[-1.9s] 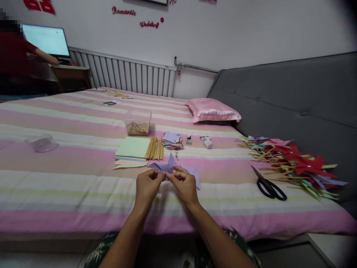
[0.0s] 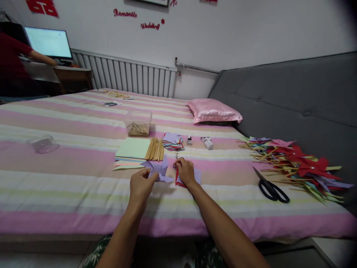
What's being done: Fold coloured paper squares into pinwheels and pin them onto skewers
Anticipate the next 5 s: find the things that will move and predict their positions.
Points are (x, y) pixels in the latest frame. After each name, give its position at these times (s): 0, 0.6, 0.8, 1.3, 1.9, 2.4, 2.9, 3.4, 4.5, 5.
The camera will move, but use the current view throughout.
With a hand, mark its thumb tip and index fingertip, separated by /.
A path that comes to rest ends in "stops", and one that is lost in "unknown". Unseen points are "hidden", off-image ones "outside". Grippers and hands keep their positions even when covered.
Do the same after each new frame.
right hand: (179, 163)/(175, 164) (175, 169)/(172, 168) (175, 168)/(173, 169) (177, 161)/(174, 161) (171, 179)/(166, 175) (165, 181)/(163, 184) (166, 182)/(162, 176) (166, 182)/(162, 181) (166, 177)/(164, 179) (174, 169)/(173, 169)

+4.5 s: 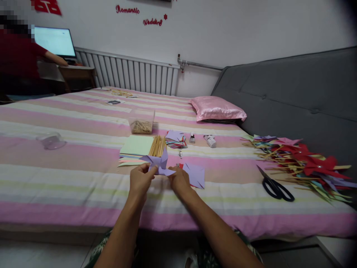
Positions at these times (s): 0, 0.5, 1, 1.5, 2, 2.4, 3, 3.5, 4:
purple paper pinwheel: (160, 164) (163, 165) (168, 165) (168, 164) (170, 164) (172, 165) stops
small silver pin: hidden (176, 166) (169, 169) (170, 169) (171, 170) hidden hidden hidden hidden
left hand: (158, 167)/(158, 169) (162, 167)/(161, 170) (170, 169)/(169, 172) (171, 169)/(170, 171) (172, 170)/(170, 174) (172, 171)/(171, 172) (173, 171)/(171, 175) (175, 172)/(173, 174) (176, 173)/(174, 174)
right hand: (169, 173)/(167, 176) (177, 165)/(177, 165) (172, 171)/(170, 171) (171, 170)/(171, 171) (172, 170)/(176, 170) (172, 170)/(174, 162) (172, 170)/(171, 167) stops

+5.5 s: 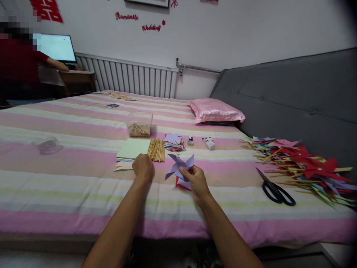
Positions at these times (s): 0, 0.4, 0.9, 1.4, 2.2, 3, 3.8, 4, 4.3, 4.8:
purple paper pinwheel: (180, 166) (181, 166) (207, 155) (205, 155) (195, 161) (169, 182) (173, 178) stops
wooden skewer: hidden (147, 150) (175, 167) (174, 174) (172, 168) (166, 173) stops
left hand: (148, 158)/(148, 160) (146, 156)/(144, 157) (157, 175)/(156, 176) (158, 180)/(157, 179) (164, 160)/(165, 160) (164, 177)/(169, 178) (163, 177)/(168, 175) (163, 177)/(166, 178) stops
right hand: (180, 167)/(181, 168) (180, 167)/(182, 166) (206, 156)/(209, 162) (202, 157)/(206, 161) (193, 162)/(195, 166) (172, 181)/(171, 179) (175, 179)/(175, 178) (175, 179)/(175, 178) (175, 179)/(176, 180) (175, 179)/(176, 181)

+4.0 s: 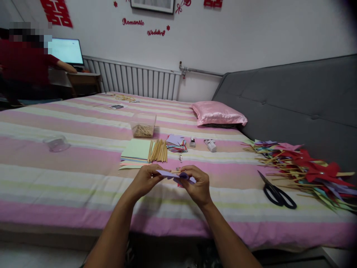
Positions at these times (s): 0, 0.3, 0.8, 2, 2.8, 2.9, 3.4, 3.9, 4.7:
purple paper pinwheel: (176, 176) (177, 176) (177, 176) (176, 177) (178, 177) (180, 174) (184, 159) (185, 155) (191, 157)
wooden skewer: (170, 172) (170, 172) (171, 172) (170, 173) (169, 170) (169, 170) (169, 168) (171, 167) (178, 169)
small silver pin: hidden hidden hidden hidden hidden hidden (184, 158) (185, 155) (191, 157)
left hand: (167, 175)/(170, 176) (167, 176)/(170, 178) (167, 175)/(170, 177) (167, 175)/(168, 178) (169, 178)/(170, 183) (170, 178)/(171, 182) (164, 173)/(166, 177) (167, 172)/(168, 175) (175, 174)/(176, 179)
right hand: (178, 177)/(178, 176) (178, 177)/(179, 178) (178, 177)/(180, 179) (177, 179)/(180, 180) (180, 176)/(182, 175) (179, 176)/(183, 173) (198, 159)/(196, 160) (192, 164)/(195, 163) (190, 164)/(189, 162)

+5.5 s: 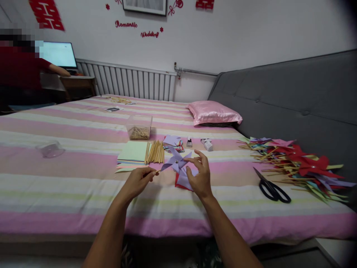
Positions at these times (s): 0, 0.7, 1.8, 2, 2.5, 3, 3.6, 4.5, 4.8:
left hand: (158, 172)/(159, 177) (160, 173)/(162, 177) (157, 173)/(158, 179) (158, 173)/(160, 178) (159, 174)/(161, 180) (151, 174)/(153, 181) (155, 175)/(157, 181) (160, 174)/(161, 180) (161, 173)/(163, 178)
right hand: (190, 167)/(185, 159) (179, 169)/(179, 165) (181, 170)/(185, 165) (179, 170)/(184, 167) (180, 169)/(181, 168) (183, 171)/(181, 160) (178, 172)/(182, 169) (178, 171)/(177, 168) (178, 171)/(176, 164)

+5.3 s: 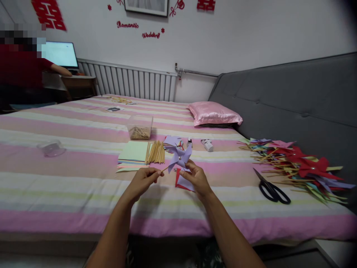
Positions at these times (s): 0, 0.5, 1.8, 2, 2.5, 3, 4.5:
purple paper pinwheel: (181, 158) (184, 164) (180, 155) (180, 153) (169, 142) (195, 134) (311, 142)
wooden skewer: (166, 168) (168, 173) (168, 166) (167, 166) (168, 163) (187, 155) (290, 152)
small silver pin: (181, 158) (184, 164) (180, 155) (180, 153) (169, 142) (193, 134) hidden
left hand: (162, 172)/(164, 177) (164, 175)/(166, 180) (163, 171)/(166, 175) (163, 171)/(167, 173) (170, 167)/(171, 165) (173, 170)/(173, 165) unknown
right hand: (180, 171)/(179, 165) (186, 164)/(186, 161) (184, 166)/(183, 165) (185, 164)/(185, 163) (166, 183)/(168, 180) (180, 167)/(178, 169) unknown

